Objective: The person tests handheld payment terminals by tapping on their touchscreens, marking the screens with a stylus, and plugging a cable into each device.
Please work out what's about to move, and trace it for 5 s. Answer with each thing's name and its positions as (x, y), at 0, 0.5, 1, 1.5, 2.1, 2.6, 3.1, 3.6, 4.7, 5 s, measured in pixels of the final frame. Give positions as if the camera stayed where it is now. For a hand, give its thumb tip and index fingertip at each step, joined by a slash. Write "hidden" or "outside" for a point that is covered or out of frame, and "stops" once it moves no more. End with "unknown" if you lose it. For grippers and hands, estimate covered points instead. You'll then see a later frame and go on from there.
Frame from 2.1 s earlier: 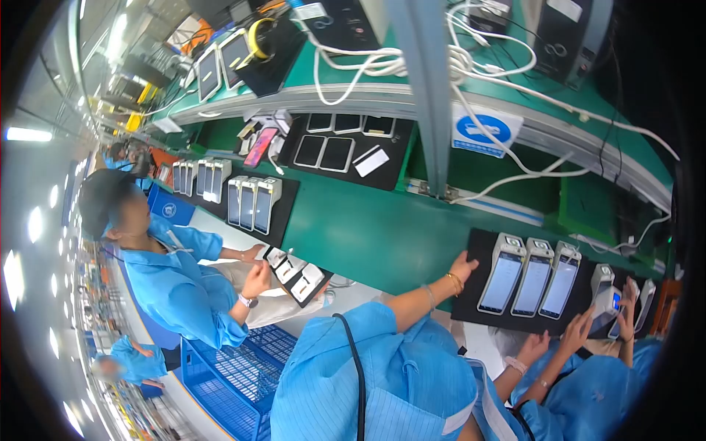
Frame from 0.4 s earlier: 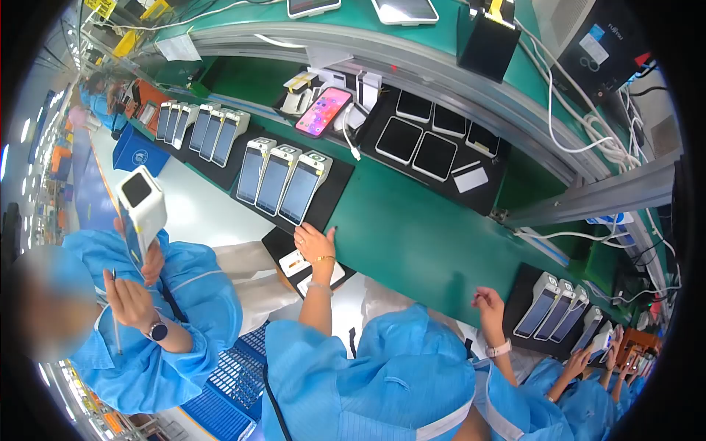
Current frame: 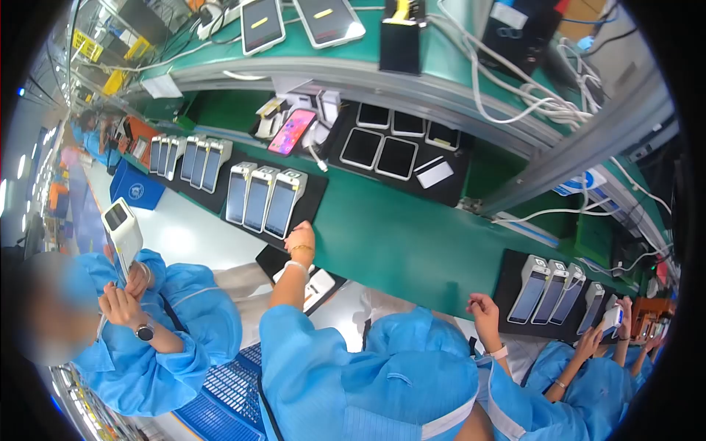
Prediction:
black mat tray with three payment terminals: (272, 202) (359, 234) (438, 262) (445, 264) stops
left hand: (300, 232)/(294, 227) (407, 271)/(402, 268) (489, 302)/(488, 298) (415, 306)/(419, 299) (415, 266)/(409, 254) (402, 281)/(401, 270) (411, 285)/(411, 275) (413, 284)/(413, 275) (383, 262)/(379, 247) (381, 250)/(378, 236)
right hand: (474, 302)/(470, 296) (503, 322)/(502, 315) (508, 326)/(507, 319) (471, 323)/(470, 308) (446, 279)/(452, 258) (464, 278)/(475, 259) (454, 291)/(462, 272) (449, 296)/(457, 280) (468, 290)/(481, 273) (482, 297)/(497, 284)

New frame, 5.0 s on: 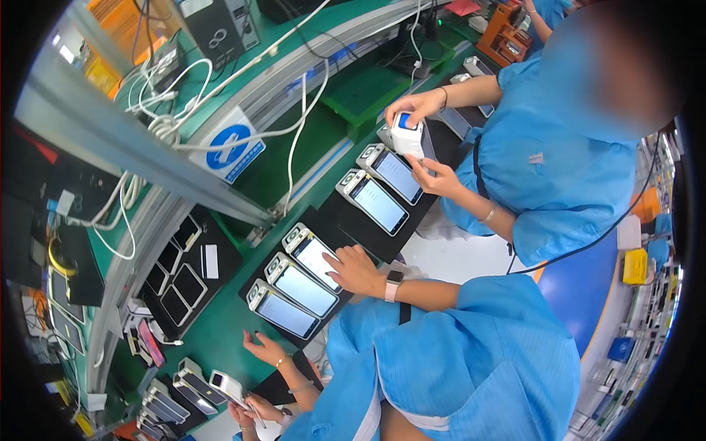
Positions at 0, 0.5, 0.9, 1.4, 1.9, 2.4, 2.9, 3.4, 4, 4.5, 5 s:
white payment terminal with small blue display: (409, 137) (409, 137) (410, 135) (384, 171) (358, 264) (347, 339) (269, 401) (232, 408) (234, 408) (237, 408) (226, 392)
small piece of yellow tape: hidden hidden hidden hidden hidden hidden hidden (57, 277) (71, 296) (78, 285) (235, 405)
left hand: (257, 335)/(245, 331) (250, 314)/(234, 307) (311, 278)/(295, 265) (377, 249)/(344, 225) (369, 293)/(351, 260) (335, 376)/(333, 313) (260, 427)/(265, 377) (223, 430)/(234, 387) unknown
right hand: (332, 274)/(325, 255) (419, 158)/(423, 141) (415, 154)/(433, 120) (401, 197)/(402, 140) (393, 269)/(364, 222) (344, 257)/(327, 250) (135, 339)/(130, 338) (56, 278)/(61, 272) (77, 305)/(85, 304) (84, 290)/(90, 289) (236, 403)/(237, 395)

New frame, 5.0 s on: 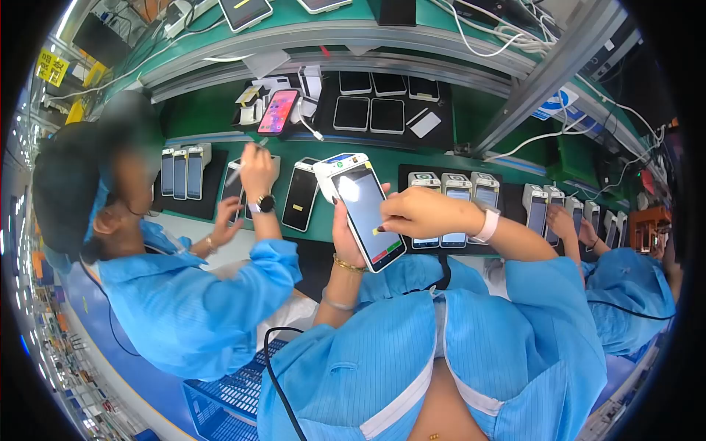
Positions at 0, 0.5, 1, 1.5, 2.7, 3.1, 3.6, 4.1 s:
white payment terminal with small blue display: (362, 212) (363, 219) (317, 260) (283, 236) (454, 229) (492, 228) (496, 230) (494, 234)
small piece of yellow tape: (376, 230) (372, 240) (329, 278) (301, 258) (457, 253) (487, 251) (492, 254) (490, 264)
red pen: hidden hidden hidden (322, 160) (504, 222) (582, 189) (525, 257) (514, 256)
red pen cap: hidden hidden hidden (308, 157) (492, 213) (581, 185) hidden hidden
left hand: (333, 200)/(372, 179) (342, 212)/(375, 194) (298, 265)/(336, 242) (267, 254)/(301, 210) (411, 233)/(461, 192) (457, 209)/(505, 206) (470, 213)/(508, 210) (470, 221)/(507, 224)
right hand: (387, 228)/(394, 224) (376, 234)/(396, 213) (315, 53)/(317, 49) (344, 161)/(335, 160) (511, 234)/(498, 217) (582, 199)/(575, 190) (526, 241)/(517, 245) (517, 250)/(510, 255)

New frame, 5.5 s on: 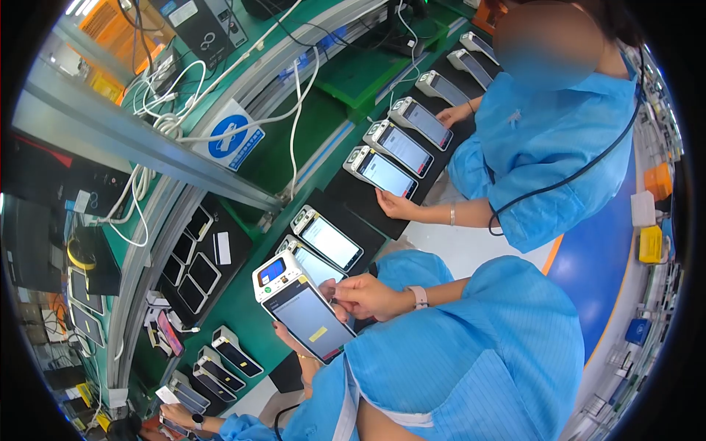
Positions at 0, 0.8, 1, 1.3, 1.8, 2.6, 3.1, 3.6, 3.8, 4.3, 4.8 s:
white payment terminal with small blue display: (302, 308) (299, 297) (305, 289) (311, 281) (318, 284) (315, 287) (296, 310) (290, 329) (297, 338) (268, 340) (259, 370)
small piece of yellow tape: (318, 334) (317, 321) (326, 314) (332, 306) (337, 309) (338, 312) (319, 338) (311, 349) (320, 360) (290, 357) (282, 384)
red pen: (344, 300) (441, 96) (441, 101) (446, 98) (441, 90) (321, 231) (313, 264) (297, 291) (303, 304) (266, 305) (237, 326)
red pen cap: hidden hidden hidden hidden hidden (299, 209) (304, 243) (295, 273) (318, 178) (285, 272) hidden
left hand: (270, 324)/(301, 279) (271, 306)/(283, 269) (278, 300)/(287, 264) (281, 292)/(290, 257) (287, 295)/(294, 258) (286, 314)/(313, 252) (262, 334)/(319, 293) (263, 343)/(305, 310) (268, 351)/(309, 323) (241, 358)/(281, 329) (240, 392)/(247, 344)
right hand: (336, 290)/(342, 306) (433, 96)/(429, 95) (430, 102)/(423, 101) (440, 99)/(432, 99) (438, 92)/(429, 92) (325, 236)/(325, 240) (302, 242)/(298, 253) (289, 271)/(292, 279) (314, 184)/(314, 191) (285, 278)/(288, 278) (225, 307)/(215, 310)

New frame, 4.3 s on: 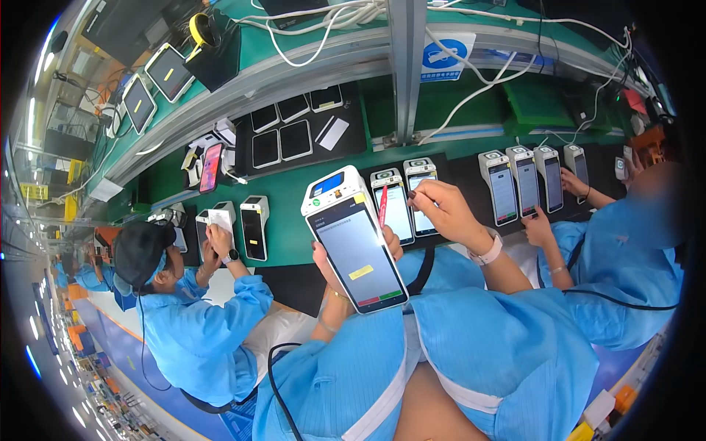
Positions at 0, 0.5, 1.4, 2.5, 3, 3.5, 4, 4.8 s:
white payment terminal with small blue display: (354, 241) (317, 261) (292, 240) (312, 230) (305, 236) (287, 234) (104, 158) (126, 114)
small piece of yellow tape: (361, 272) (330, 290) (311, 253) (336, 252) (331, 259) (308, 253) (115, 160) (124, 130)
red pen: (383, 209) (341, 207) (341, 267) (379, 259) (377, 272) (375, 234) (431, 209) (342, 206)
red pen cap: (413, 195) hidden hidden hidden hidden (247, 33) stops
left hand: (307, 239)/(377, 241) (270, 270)/(324, 231) (253, 242)/(284, 213) (273, 241)/(317, 205) (266, 250)/(314, 214) (245, 241)/(284, 208) (91, 159)/(115, 134) (111, 107)/(129, 101)
right hand: (414, 200)/(412, 202) (344, 180)/(333, 175) (301, 266)/(311, 266) (330, 247)/(346, 256) (327, 255)/(343, 265) (328, 239)/(347, 244) (394, 197)/(410, 208) (325, 198)/(328, 186)

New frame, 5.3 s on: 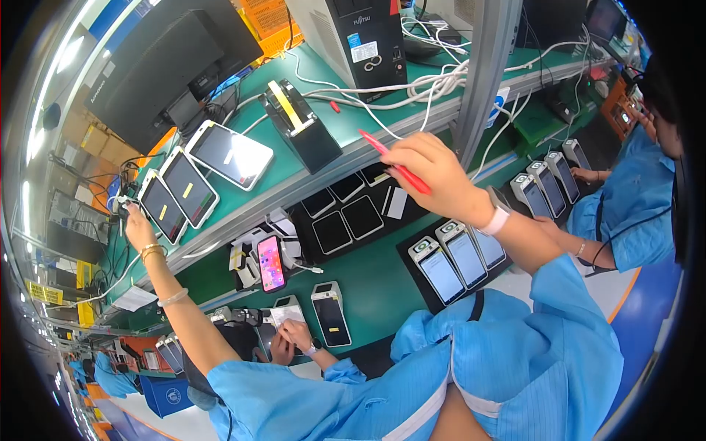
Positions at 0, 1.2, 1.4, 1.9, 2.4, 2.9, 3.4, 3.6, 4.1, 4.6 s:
red pen: (395, 162) (336, 117) stops
left hand: (131, 201)/(140, 214) (422, 289)/(414, 281) (416, 287)/(410, 280) (417, 310)/(412, 305) (431, 296)/(428, 291) (464, 246)/(462, 243) (413, 293)/(408, 290) (414, 288)/(409, 285) (415, 283)/(411, 278) (441, 261)/(432, 248)
right hand: (396, 174)/(390, 161) (519, 273)/(515, 268) (520, 251)/(516, 246) (484, 198)/(484, 196) (467, 178)/(463, 177) (488, 172)/(484, 170) (518, 183)/(515, 182) (524, 213)/(520, 213) (542, 154)/(539, 152) (528, 163)/(527, 159)

